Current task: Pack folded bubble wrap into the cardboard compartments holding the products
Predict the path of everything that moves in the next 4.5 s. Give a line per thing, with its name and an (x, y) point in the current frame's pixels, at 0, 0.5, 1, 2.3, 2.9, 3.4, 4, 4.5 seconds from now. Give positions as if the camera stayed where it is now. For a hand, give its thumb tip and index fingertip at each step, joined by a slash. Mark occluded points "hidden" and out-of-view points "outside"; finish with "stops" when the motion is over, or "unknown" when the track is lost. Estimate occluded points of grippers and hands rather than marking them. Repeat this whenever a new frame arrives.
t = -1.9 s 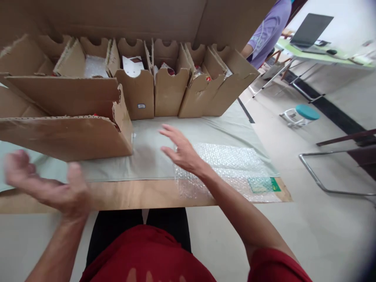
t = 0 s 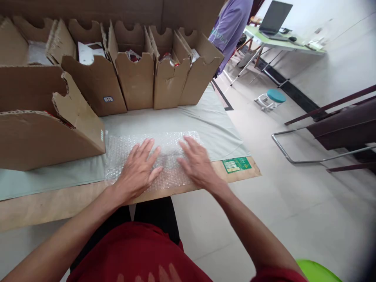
clear bubble wrap sheet: (162, 161) (157, 159) (165, 155) (164, 157) (184, 176) (172, 175) (165, 147) (163, 148)
left hand: (156, 166)/(157, 150) (125, 200)/(132, 178) (115, 181)/(119, 179) (120, 162)/(115, 161) (146, 126)/(149, 125) (146, 205)/(169, 193) (158, 165)/(160, 156) (156, 167)/(152, 151)
right hand: (180, 158)/(177, 144) (210, 179)/(201, 171) (216, 165)/(216, 165) (209, 160)/(210, 152) (203, 215)/(205, 222) (183, 217)/(177, 226) (176, 178)/(171, 171) (171, 177)/(164, 170)

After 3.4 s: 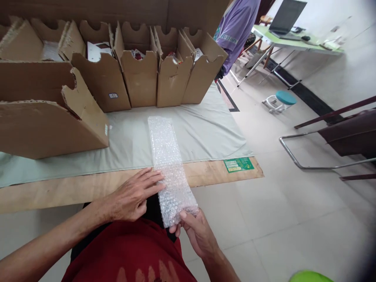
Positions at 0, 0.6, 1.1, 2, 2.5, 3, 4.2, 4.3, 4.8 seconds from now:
clear bubble wrap sheet: (171, 171) (165, 144) (163, 144) (162, 144) (161, 150) (150, 164) outside outside (19, 89)
cardboard box with red snack packets: (52, 114) (52, 114) (52, 114) (52, 114) (52, 114) (52, 114) (46, 120) stops
left hand: (145, 198)/(167, 187) (158, 161)/(160, 152) (155, 162)/(153, 146) (158, 159)/(157, 152) (154, 147)/(152, 141) (150, 164)/(151, 155) outside outside outside
right hand: (179, 210)/(173, 219) (174, 172)/(170, 166) (170, 173)/(163, 166) (172, 165)/(166, 159) (167, 161)/(166, 150) (160, 169)/(158, 167) outside/(13, 32) (4, 56)/(38, 68) (61, 90)/(66, 92)

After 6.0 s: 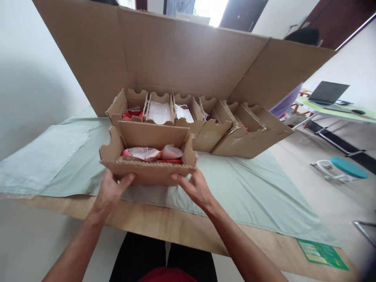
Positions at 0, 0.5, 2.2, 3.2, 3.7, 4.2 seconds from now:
cardboard box with red snack packets: (150, 157) (156, 162) (70, 130) (96, 121) stops
left hand: (134, 171)/(125, 161) (134, 186)/(125, 171) (86, 144)/(19, 130) (120, 184)/(118, 173) (145, 178)/(144, 165) (135, 216)/(136, 196)
right hand: (172, 172)/(176, 152) (193, 188)/(192, 159) (128, 172)/(123, 167) (123, 178)/(121, 169) (177, 172)/(176, 161) (174, 209)/(172, 191)

